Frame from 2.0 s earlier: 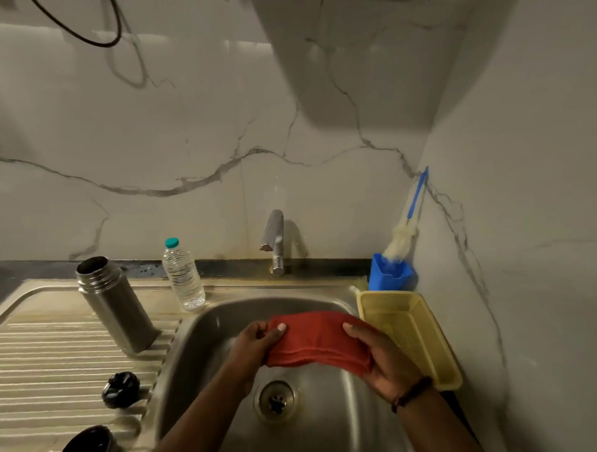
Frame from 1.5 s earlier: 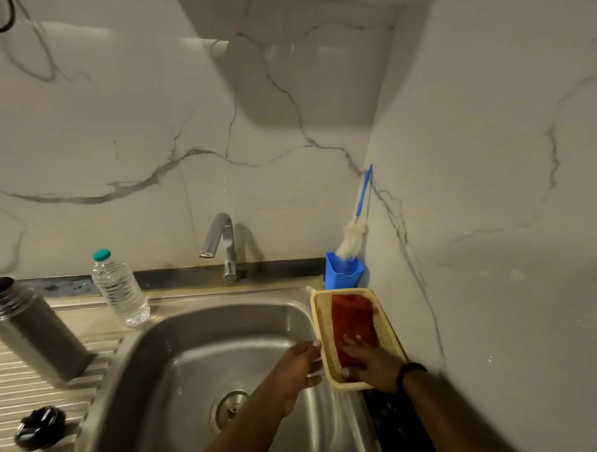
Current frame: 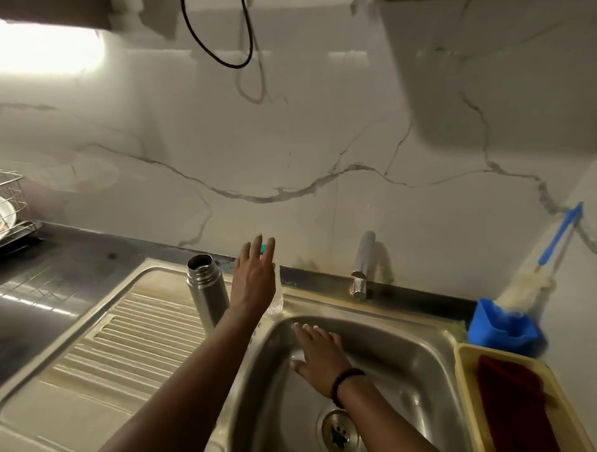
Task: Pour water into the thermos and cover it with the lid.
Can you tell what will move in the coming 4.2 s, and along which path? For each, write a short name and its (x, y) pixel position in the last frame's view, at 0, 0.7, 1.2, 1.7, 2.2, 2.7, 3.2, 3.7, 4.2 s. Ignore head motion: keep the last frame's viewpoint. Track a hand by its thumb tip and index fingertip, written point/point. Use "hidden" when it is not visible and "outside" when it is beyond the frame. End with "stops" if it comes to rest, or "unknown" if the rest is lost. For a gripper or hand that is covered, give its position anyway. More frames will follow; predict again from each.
clear plastic water bottle: (276, 287) (283, 294) (313, 360) (288, 365) (279, 375) (284, 379) (271, 396) (284, 389) (313, 363)
teal bottle cap: (263, 249) (278, 269) (303, 308) (268, 324) (243, 343) (234, 443) outside outside outside
steel thermos: (209, 296) (209, 296) (209, 296) (209, 296) (209, 296) (209, 296) (209, 296) (209, 296) (225, 307)
left hand: (271, 263)/(268, 236) (284, 275)/(282, 262) (304, 314)/(315, 302) (285, 319)/(270, 323) (255, 329)/(244, 341) (235, 450)/(246, 426) outside (212, 323)/(166, 295) (242, 302)/(221, 274)
right hand: (292, 357)/(295, 319) (291, 347)/(308, 313) (287, 359)/(304, 322) (261, 370)/(278, 338) (258, 386)/(285, 349) (262, 390)/(284, 364) (249, 409)/(270, 380) (260, 396)/(281, 366) (288, 373)/(307, 334)

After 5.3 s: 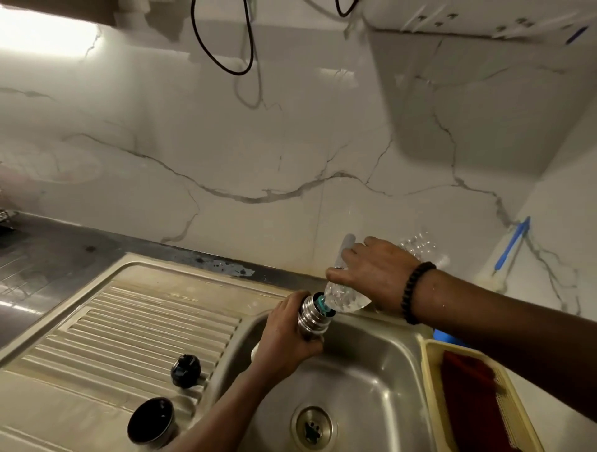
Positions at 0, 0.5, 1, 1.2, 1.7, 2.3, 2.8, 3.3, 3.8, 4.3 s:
clear plastic water bottle: (382, 274) (378, 278) (378, 271) (379, 271) (375, 267) (373, 266) (371, 267) (365, 267) (365, 269) (315, 305)
steel thermos: (291, 336) (292, 338) (292, 337) (292, 339) (290, 339) (290, 339) (289, 340) (288, 339) (288, 339) (268, 319)
left hand: (323, 341)/(314, 297) (326, 346)/(316, 305) (323, 343)/(311, 299) (322, 343)/(310, 299) (321, 344)/(307, 300) (319, 344)/(306, 301) (319, 345)/(306, 302) (316, 344)/(304, 303) (314, 344)/(303, 303) (291, 312)/(268, 280)
right hand: (354, 272)/(324, 262) (362, 294)/(332, 271) (367, 297)/(333, 267) (366, 297)/(331, 267) (362, 294)/(327, 261) (358, 290)/(323, 259) (356, 289)/(322, 261) (348, 281)/(315, 259) (346, 271)/(316, 257) (280, 313)/(298, 274)

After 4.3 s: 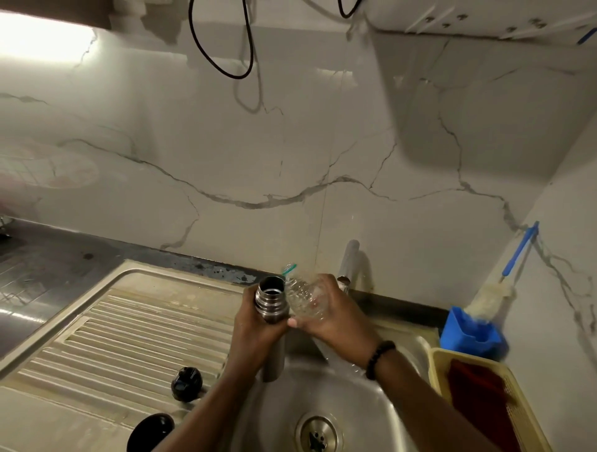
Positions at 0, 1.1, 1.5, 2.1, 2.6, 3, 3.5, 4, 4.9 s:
clear plastic water bottle: (320, 317) (275, 347) (263, 374) (236, 414) (253, 409) (266, 400) (278, 408) (317, 428) (246, 287)
teal bottle cap: hidden hidden outside outside (215, 392) (242, 369) (248, 363) (265, 375) (258, 258)
steel thermos: (271, 330) (210, 311) stops
left hand: (295, 323)/(270, 289) (226, 302)/(189, 275) (215, 356)/(215, 354) outside (224, 394)/(217, 388) (249, 374)/(244, 366) (247, 370)/(256, 351) (257, 381)/(273, 359) (180, 434)/(169, 375)
right hand: (284, 326)/(302, 284) (262, 352)/(279, 313) (255, 370)/(271, 334) (233, 405)/(250, 369) (240, 421)/(257, 372) (253, 418)/(262, 366) (264, 415)/(264, 367) outside/(357, 434) (242, 289)/(264, 268)

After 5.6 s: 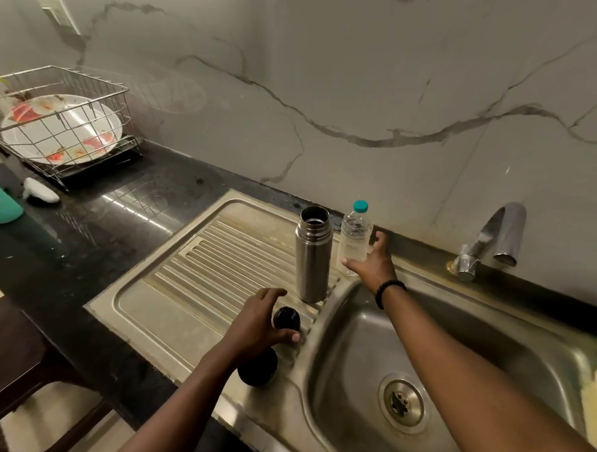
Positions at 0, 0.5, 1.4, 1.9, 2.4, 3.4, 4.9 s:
clear plastic water bottle: (354, 240) (374, 237) stops
steel thermos: (313, 256) (312, 258) (359, 305) (358, 313) (366, 310) (367, 311) (366, 330)
black thermos stopper: (286, 321) (271, 279) (355, 262) (361, 263) (367, 255) (370, 249) (364, 260)
left hand: (303, 337)/(285, 293) (292, 291)/(274, 270) (362, 288)/(367, 242) (374, 286)/(371, 242) (385, 274)/(366, 229) (389, 267)/(368, 223) (391, 271)/(372, 238)
right hand: (341, 263)/(373, 233) (284, 270)/(319, 226) (333, 310)/(359, 265) (331, 310)/(358, 268) (338, 306)/(366, 261) (333, 304)/(359, 260) (341, 317)/(358, 266)

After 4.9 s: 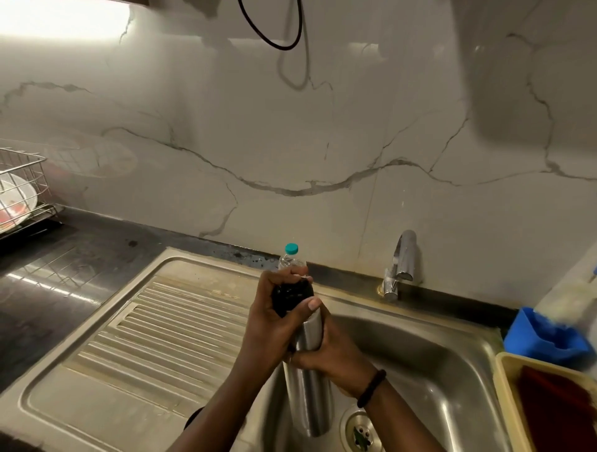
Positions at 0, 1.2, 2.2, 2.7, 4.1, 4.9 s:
steel thermos: (306, 363) (283, 369) (296, 374) (298, 372) (297, 374) (298, 354)
black thermos stopper: (292, 296) (258, 320) hidden hidden hidden hidden
steel cup lid with black interior: (194, 418) (199, 370) (253, 337) (260, 327) (268, 313) (270, 281)
left hand: (314, 302)/(296, 276) (225, 386)/(219, 338) (280, 342)/(258, 295) (289, 333)/(263, 298) (288, 320)/(280, 279) (315, 292)/(271, 268)
right hand: (281, 356)/(291, 303) (257, 375)/(263, 325) (268, 379)/(272, 326) (266, 371)/(276, 320) (265, 370)/(274, 310) (265, 325)/(271, 304)

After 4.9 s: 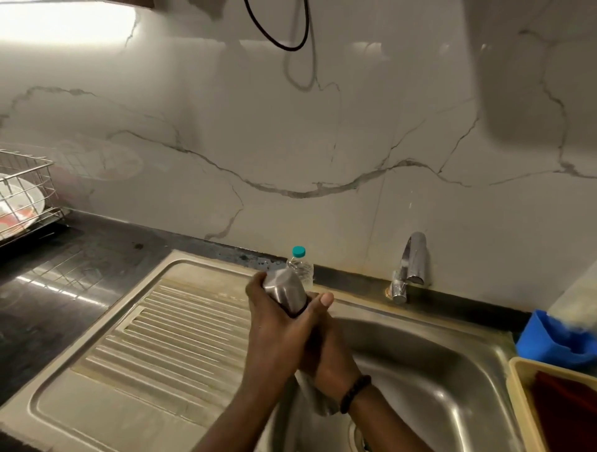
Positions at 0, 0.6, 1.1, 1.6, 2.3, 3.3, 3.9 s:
steel thermos: (308, 359) (311, 342) (308, 389) (302, 355) (308, 355) (302, 344) (270, 355)
steel cup lid with black interior: (285, 290) (293, 274) (282, 311) (278, 286) (283, 286) (283, 273) (261, 286)
left hand: (326, 297)/(280, 272) (338, 285)/(288, 255) (309, 329)/(313, 287) (277, 289)/(273, 259) (298, 292)/(280, 262) (331, 273)/(278, 255) (285, 301)/(271, 262)
right hand: (274, 329)/(280, 308) (290, 318)/(292, 298) (283, 383)/(270, 319) (266, 350)/(281, 290) (272, 347)/(288, 291) (278, 302)/(285, 286) (247, 349)/(258, 288)

